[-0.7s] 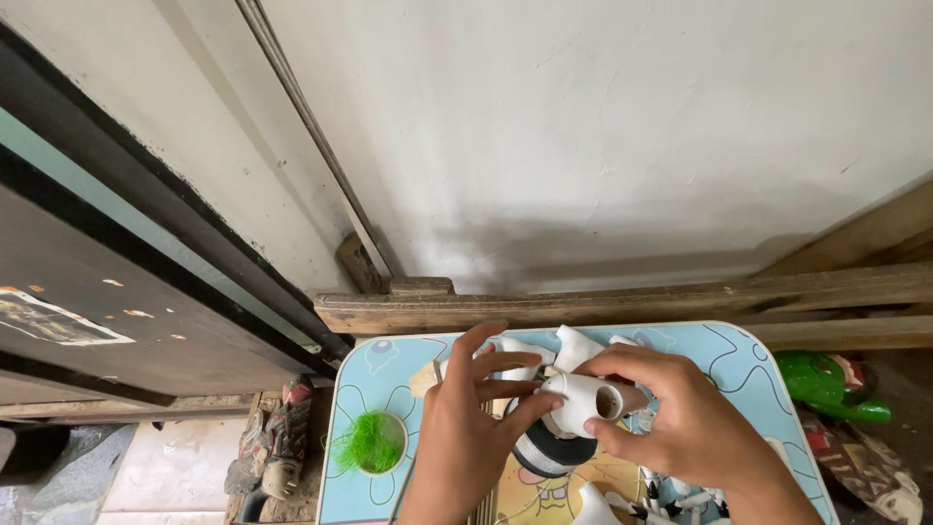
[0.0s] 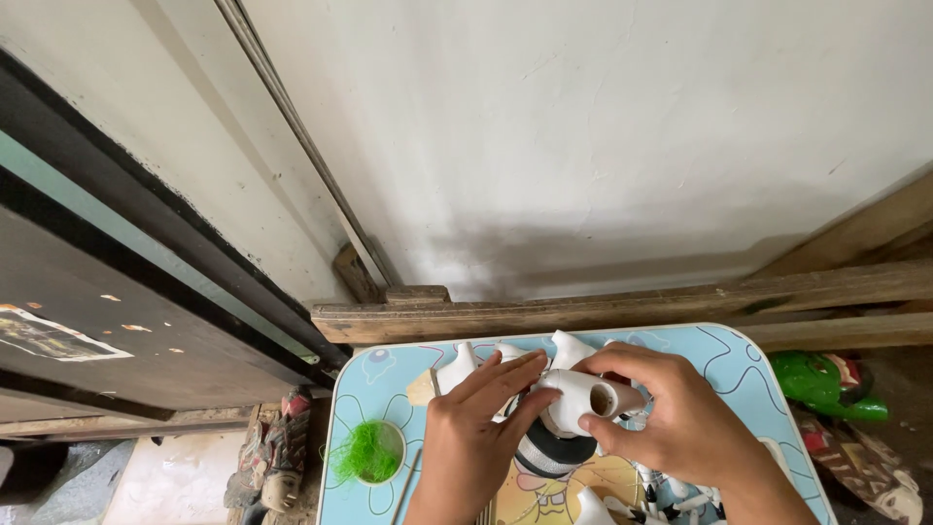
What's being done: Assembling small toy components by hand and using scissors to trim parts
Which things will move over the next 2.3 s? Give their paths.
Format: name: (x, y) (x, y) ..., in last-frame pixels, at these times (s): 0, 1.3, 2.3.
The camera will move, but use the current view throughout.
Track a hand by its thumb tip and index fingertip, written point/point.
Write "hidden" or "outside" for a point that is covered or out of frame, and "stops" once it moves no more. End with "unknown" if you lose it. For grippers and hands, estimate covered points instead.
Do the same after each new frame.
white hollow toy body: (580, 400) (580, 397) (568, 432)
left hand: (552, 392)/(544, 364) (530, 386)/(541, 362) (527, 425)/(522, 404)
right hand: (588, 423)/(576, 387) (583, 420)/(571, 381) (567, 456)/(556, 421)

